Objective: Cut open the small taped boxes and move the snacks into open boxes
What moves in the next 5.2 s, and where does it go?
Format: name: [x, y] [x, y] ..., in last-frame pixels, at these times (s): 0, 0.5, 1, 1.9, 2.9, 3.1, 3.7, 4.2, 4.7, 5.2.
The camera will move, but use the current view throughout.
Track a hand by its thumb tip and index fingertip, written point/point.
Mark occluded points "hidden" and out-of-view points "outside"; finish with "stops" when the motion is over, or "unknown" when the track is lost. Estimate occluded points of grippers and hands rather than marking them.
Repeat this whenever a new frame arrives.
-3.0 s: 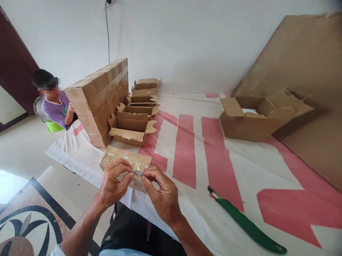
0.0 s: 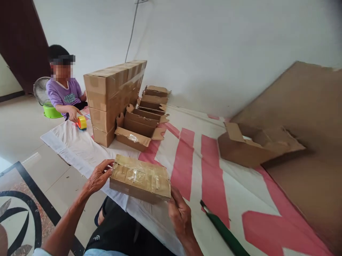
small taped cardboard box: [140, 179] [153, 183] [155, 183] [155, 186] [152, 188] [153, 189] [154, 189] [155, 189] [157, 188] [154, 187]
left hand: [114, 170]/[117, 164] [129, 176]/[131, 164] [130, 174]/[135, 165] [129, 177]/[132, 173] [129, 178]/[128, 181] [128, 176]/[127, 181] [127, 177]/[130, 182] [128, 179]/[129, 183] stops
right hand: [167, 196]/[162, 186] [183, 199]/[175, 188] [204, 207]/[201, 201] [131, 175]/[128, 174] [134, 177]/[132, 182] [133, 177]/[132, 183] [132, 176]/[131, 182] [133, 179]/[127, 178] [133, 176]/[133, 184] [148, 171]/[140, 170]

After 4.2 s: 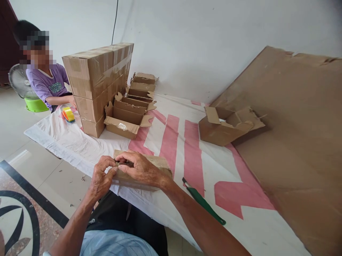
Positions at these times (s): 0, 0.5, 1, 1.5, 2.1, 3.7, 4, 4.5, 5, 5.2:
small taped cardboard box: [142, 172] [143, 172] [140, 171] [143, 168] [142, 170] [140, 167] [141, 166] [141, 164] [142, 168] [140, 169]
green utility knife: [204, 203] [204, 203] [204, 203] [204, 202] [170, 167] [227, 164] [210, 184] [232, 197] stops
left hand: [117, 167]/[118, 170] [118, 168]/[118, 171] [117, 168]/[118, 172] [115, 166]/[117, 172] [117, 171]/[123, 158] [118, 167]/[123, 154] [120, 166]/[126, 150] [122, 166]/[125, 143] [126, 166]/[124, 143] [125, 166]/[123, 144]
right hand: [121, 166]/[115, 166] [121, 163]/[122, 170] [135, 157]/[127, 157] [200, 201]/[202, 201] [173, 167]/[167, 169] [213, 162]/[216, 169] [207, 183]/[202, 182] [185, 175]/[180, 165] [163, 196]/[162, 191] [163, 185]/[163, 190]

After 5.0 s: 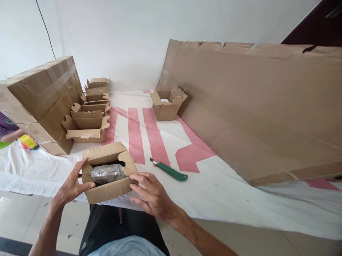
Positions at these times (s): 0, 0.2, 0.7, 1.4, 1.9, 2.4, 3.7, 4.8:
small taped cardboard box: [109, 176] [108, 177] [110, 180] [111, 178] [110, 177] [111, 177] [109, 177] [117, 184]
green and clear snack bag: [108, 174] [108, 174] [108, 174] [108, 174] [108, 174] [107, 175] hidden [94, 154]
left hand: [94, 180]/[89, 157] [95, 180]/[89, 158] [92, 177]/[89, 163] [88, 183]/[91, 173] [89, 172]/[88, 172] unknown
right hand: [131, 195]/[129, 190] [128, 184]/[130, 188] [124, 170]/[119, 167] [133, 160]/[128, 160] [121, 172]/[123, 169] [121, 168]/[122, 167] unknown

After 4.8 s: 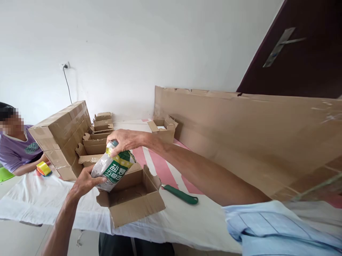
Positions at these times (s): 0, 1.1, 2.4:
green and clear snack bag: [113, 166] [102, 150] [106, 148]
left hand: [109, 179]/[107, 173] [104, 163]/[103, 159] [107, 165]/[104, 159]

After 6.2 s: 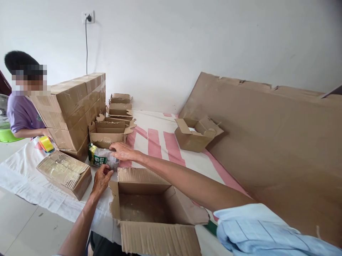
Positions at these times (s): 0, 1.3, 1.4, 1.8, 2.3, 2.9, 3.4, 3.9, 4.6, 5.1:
small taped cardboard box: [152, 210] [152, 210] [156, 211] [150, 202] [147, 160] [150, 160] stops
green utility knife: [211, 227] [211, 227] [211, 227] [211, 227] [211, 227] [207, 215] [216, 213] [218, 214] [220, 220] [220, 222]
left hand: [112, 171]/[110, 169] [110, 181]/[109, 175] [109, 199]/[111, 192] [113, 224]/[115, 210] [121, 167]/[121, 162] [117, 201]/[120, 191] [141, 184]/[146, 174] [132, 175]/[133, 176] [124, 192]/[127, 186] [114, 209]/[118, 204]
right hand: [113, 155]/[108, 152] [199, 192]/[190, 185] [189, 212]/[178, 204] [182, 213]/[177, 223] [171, 174]/[159, 169] [206, 218]/[202, 209] [213, 215]/[211, 210] [217, 218]/[216, 212] [216, 220]/[216, 214] [216, 222]/[217, 213]

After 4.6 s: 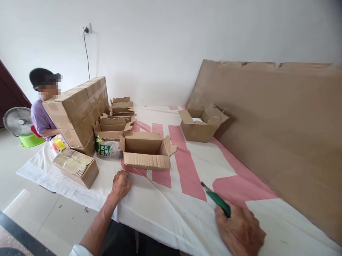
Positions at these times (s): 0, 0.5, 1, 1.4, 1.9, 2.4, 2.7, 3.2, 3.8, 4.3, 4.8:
green utility knife: [220, 203] [220, 205] [225, 209] [230, 214] [230, 214] [230, 214] [230, 214] [230, 214] [230, 214] [219, 203] hidden
small cardboard box with shiny tape: [76, 167] [76, 167] [81, 170] [130, 192] [140, 189] [140, 189] [140, 187] [140, 189] [141, 190] [145, 189] [141, 190]
left hand: [128, 181]/[131, 177] [118, 195]/[122, 190] [71, 158]/[67, 157] [106, 184]/[104, 175] [114, 181]/[115, 174] [115, 181]/[114, 177] [117, 177]/[114, 176] [118, 177]/[112, 181] [116, 183]/[116, 184] [121, 184]/[123, 178] [118, 186]/[123, 175]

